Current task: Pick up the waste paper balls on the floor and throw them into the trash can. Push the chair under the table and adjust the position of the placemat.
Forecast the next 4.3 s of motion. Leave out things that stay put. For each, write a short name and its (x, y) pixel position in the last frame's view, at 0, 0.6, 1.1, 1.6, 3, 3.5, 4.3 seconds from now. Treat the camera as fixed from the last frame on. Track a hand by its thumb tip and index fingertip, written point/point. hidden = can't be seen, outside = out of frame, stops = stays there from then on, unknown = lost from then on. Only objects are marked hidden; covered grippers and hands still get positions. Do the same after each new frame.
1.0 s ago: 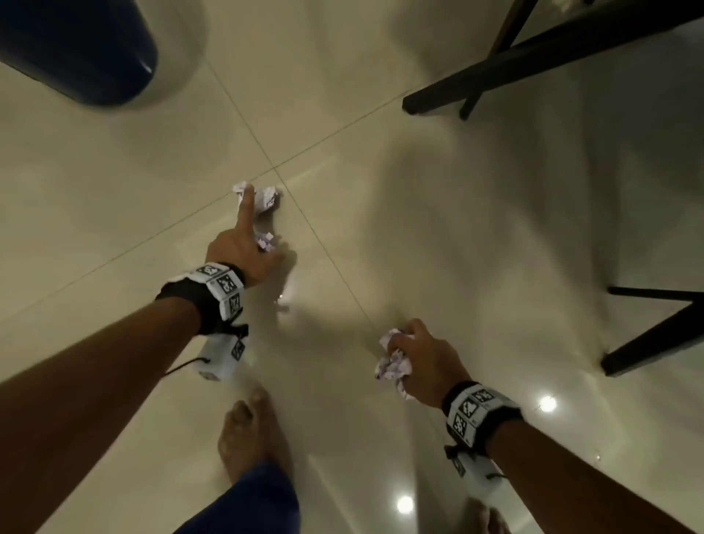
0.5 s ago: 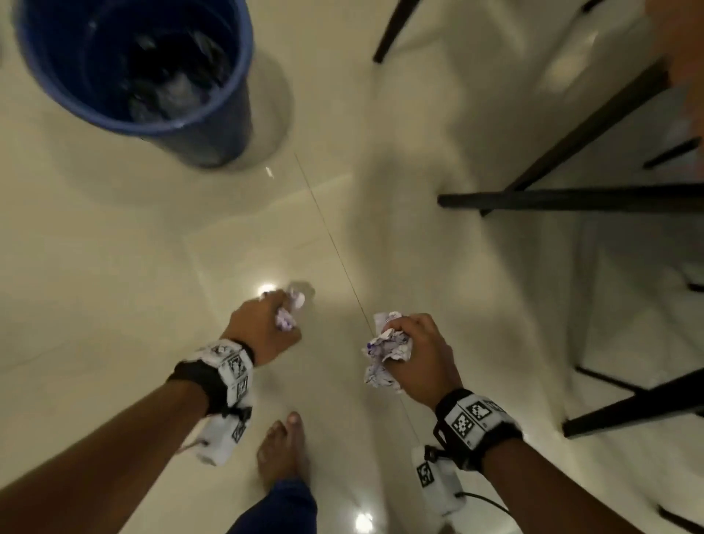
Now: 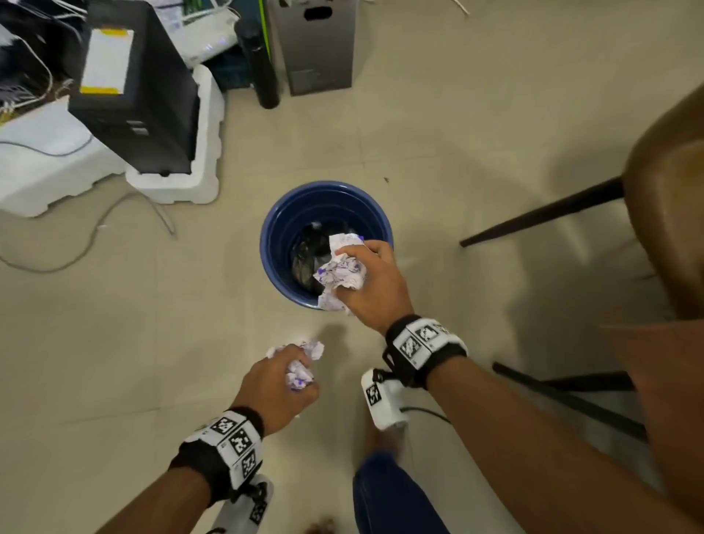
crumpled paper balls: (299, 362) (328, 241) (311, 266) (311, 266) hidden hidden hidden
crumpled paper balls: (340, 272) (340, 263) (341, 257) (341, 257) hidden hidden hidden
left hand: (317, 390)/(317, 373) (352, 265)/(336, 231) (310, 335)/(312, 317) outside unknown
right hand: (338, 295)/(341, 258) (392, 288)/(384, 274) (393, 302)/(383, 286) outside unknown

